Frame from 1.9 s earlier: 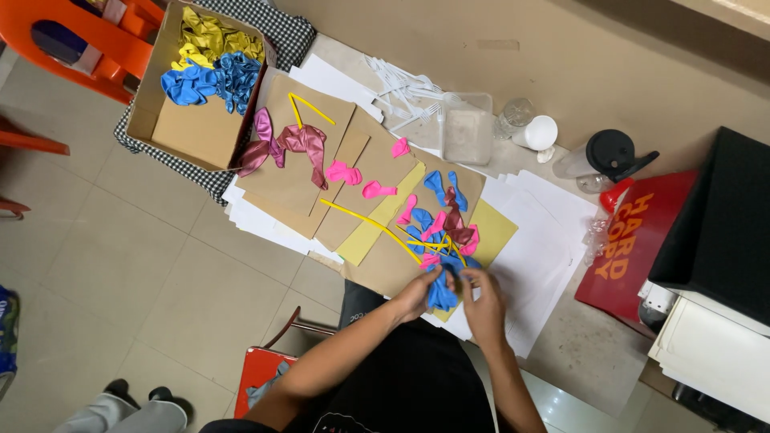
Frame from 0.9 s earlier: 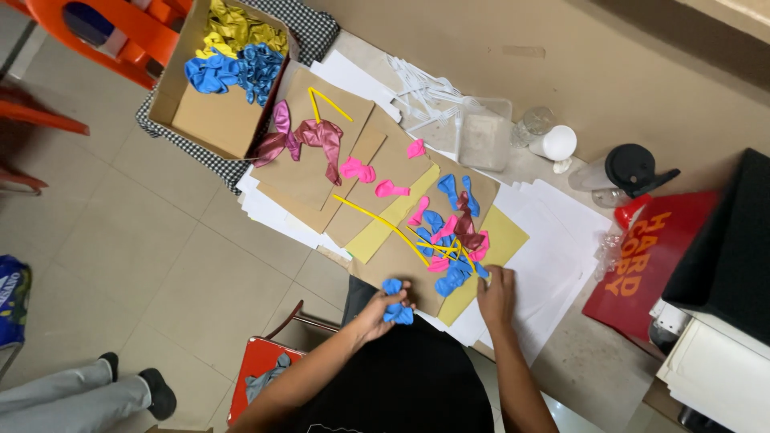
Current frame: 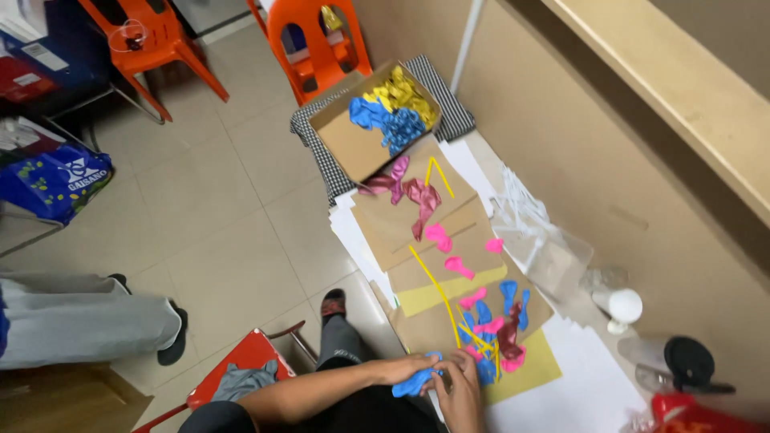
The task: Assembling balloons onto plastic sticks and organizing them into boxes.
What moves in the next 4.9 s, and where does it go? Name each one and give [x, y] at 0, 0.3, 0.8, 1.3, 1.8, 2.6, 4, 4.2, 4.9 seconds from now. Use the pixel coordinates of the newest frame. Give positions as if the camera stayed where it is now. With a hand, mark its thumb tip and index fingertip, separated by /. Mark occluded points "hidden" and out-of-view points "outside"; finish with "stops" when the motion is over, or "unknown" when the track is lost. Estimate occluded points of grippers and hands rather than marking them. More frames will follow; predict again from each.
bunch of light blue balloons: [415, 381] [384, 345] [327, 252] [290, 213] [325, 95] [358, 89] [379, 100] stops
small bunch of light blue balloons: [508, 293] [508, 293] [508, 293] [508, 293] [508, 293] [508, 293] [508, 293] [508, 293] [500, 277]
left hand: [437, 358]/[442, 380] [392, 357]/[388, 361] [305, 254]/[307, 261] [261, 191]/[267, 196] [300, 74]/[307, 77] [303, 72]/[308, 84] [371, 284]/[376, 287] [449, 268]/[457, 269] [502, 274]/[509, 272]
right hand: [435, 374]/[438, 366] [392, 336]/[391, 321] [329, 250]/[330, 247] [300, 208]/[300, 204] [331, 110]/[335, 108] [343, 89]/[361, 80] unknown

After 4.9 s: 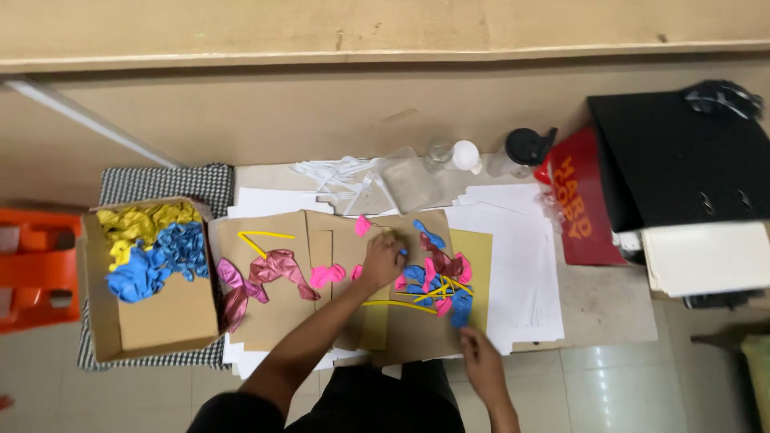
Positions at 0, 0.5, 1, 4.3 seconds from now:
small bunch of light blue balloons: [402, 253] [382, 318] [410, 283] outside
handful of light blue balloons: [461, 309] [461, 309] [461, 309] [111, 315]
left hand: [401, 259]/[402, 251] [387, 322]/[388, 318] [405, 283]/[409, 270] outside
right hand: [464, 341]/[464, 331] [425, 237]/[428, 231] [471, 313]/[473, 305] [92, 344]/[94, 334]

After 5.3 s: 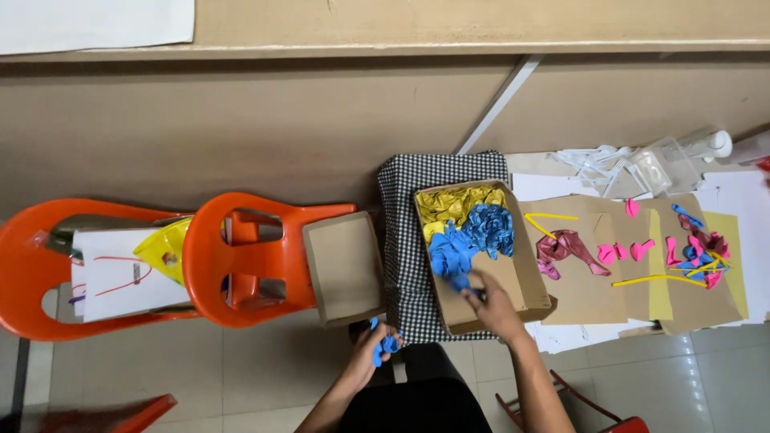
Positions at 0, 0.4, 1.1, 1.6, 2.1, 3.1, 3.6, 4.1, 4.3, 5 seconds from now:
small bunch of light blue balloons: [384, 345] [415, 352] [438, 321] [456, 261] [442, 280] stops
handful of light blue balloons: [460, 279] [449, 259] [449, 259] hidden hidden hidden hidden hidden hidden hidden
light blue balloon: hidden hidden hidden hidden hidden hidden [632, 285] [626, 283] [623, 286] [616, 295]
left hand: [382, 324]/[392, 335] [415, 327]/[416, 346] [434, 302]/[442, 323] [429, 332]/[425, 327] [528, 349]/[520, 335] [546, 343]/[544, 345] [686, 273]/[689, 264] [680, 270]/[680, 265] [676, 269]/[678, 256] [691, 254]/[684, 256]
right hand: [463, 302]/[467, 288] [438, 346]/[432, 340] [451, 311]/[445, 299] [482, 249]/[473, 241] [568, 361]/[558, 334] [708, 289]/[705, 283] [732, 278]/[732, 271] [722, 256]/[720, 250] [685, 221]/[686, 208] [713, 266]/[715, 255]

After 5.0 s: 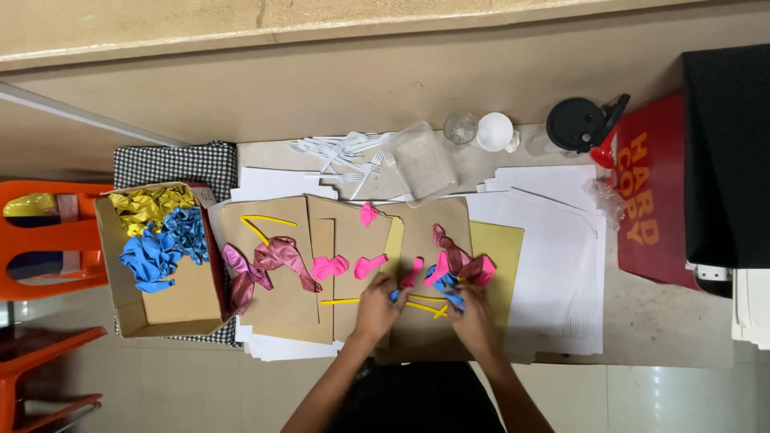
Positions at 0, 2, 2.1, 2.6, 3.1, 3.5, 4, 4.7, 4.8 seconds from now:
light blue balloons: [395, 293] [249, 423] outside [121, 396] [77, 372] [145, 403] [154, 396] [215, 363] [224, 358]
light blue balloon: [455, 298] [222, 410] [244, 308] [244, 308] [244, 308] [244, 308] [244, 308] [276, 310] hidden
metallic blue balloon: hidden [236, 407] [220, 417] [6, 269] hidden hidden hidden hidden hidden
left hand: [407, 290]/[397, 292] [243, 428]/[251, 429] outside [111, 396]/[123, 405] [69, 349]/[83, 356] [134, 384]/[141, 384] [144, 378]/[147, 377] [199, 367]/[199, 367] [215, 360]/[216, 361]
right hand: [452, 303]/[459, 289] [255, 425]/[255, 424] [230, 414]/[228, 413] [6, 270]/[3, 254] [104, 312]/[110, 295] [109, 368]/[112, 360] [210, 378]/[216, 373] [276, 328]/[281, 325] [261, 346]/[267, 345]

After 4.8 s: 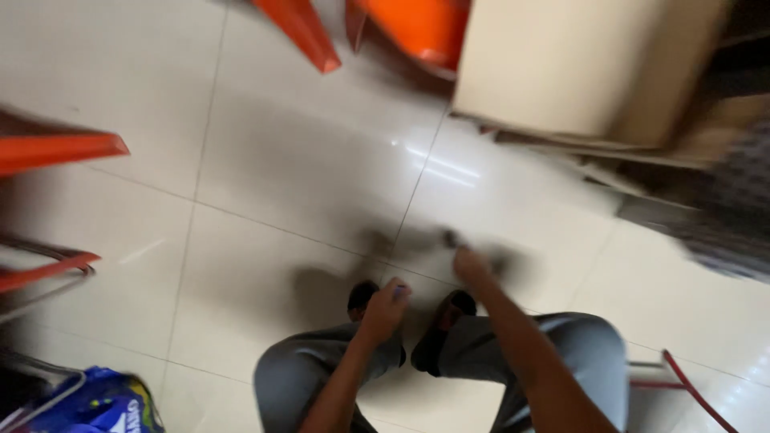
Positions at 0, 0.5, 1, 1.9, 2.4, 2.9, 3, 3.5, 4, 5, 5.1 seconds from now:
light blue balloons: [398, 292] [418, 306] [474, 347] outside outside outside outside outside outside hidden hidden
right hand: [446, 284]/[452, 284] outside unknown

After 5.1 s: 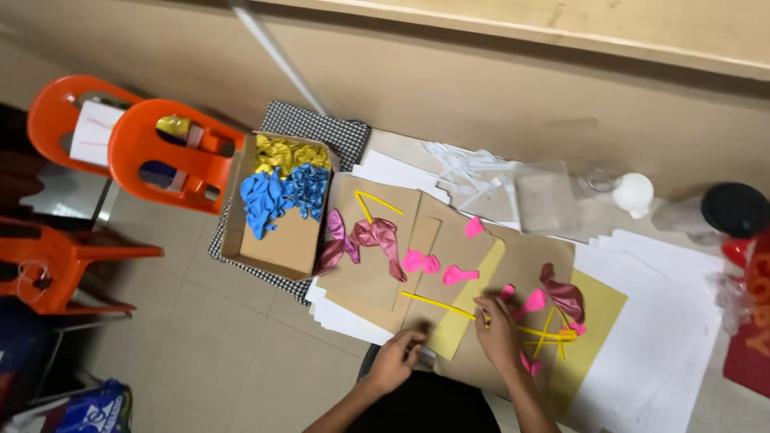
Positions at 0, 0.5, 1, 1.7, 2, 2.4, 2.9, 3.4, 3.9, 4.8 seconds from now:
bright pink balloon: [414, 261] [407, 263] [412, 305] [472, 312] [475, 332] [472, 333] [429, 320] [477, 320] [465, 322] [435, 327]
bright pink balloon: [473, 226] [464, 232] [502, 375] [507, 321] [472, 358] [461, 349] [423, 338] [479, 342] [468, 346] [431, 367]
bright pink balloon: [577, 328] [577, 328] [577, 328] [577, 328] [577, 328] [577, 328] [589, 314] [543, 351] [478, 348] [441, 335]
bright pink balloon: [531, 364] [531, 364] [531, 364] [531, 364] [531, 364] [531, 364] [531, 364] [531, 364] [531, 364] [523, 345]
thin yellow balloon strips: [553, 336] [553, 336] [553, 336] [553, 336] [553, 336] [548, 316] [496, 315] stops
left hand: [420, 346]/[423, 336] [399, 278]/[405, 258] [415, 296]/[417, 295] [486, 320]/[487, 319] [476, 339]/[485, 337] [470, 337]/[476, 343] [431, 326]/[438, 327] [487, 325]/[496, 326] [473, 324]/[482, 325] [443, 324]/[452, 333]
right hand: [477, 309]/[478, 297] [470, 234]/[468, 225] [511, 362]/[511, 360] [516, 334]/[524, 334] [490, 369]/[489, 358] [565, 333]/[567, 320] [568, 327]/[570, 315] [546, 351]/[554, 350] [485, 356]/[487, 340] [536, 340]/[537, 334]

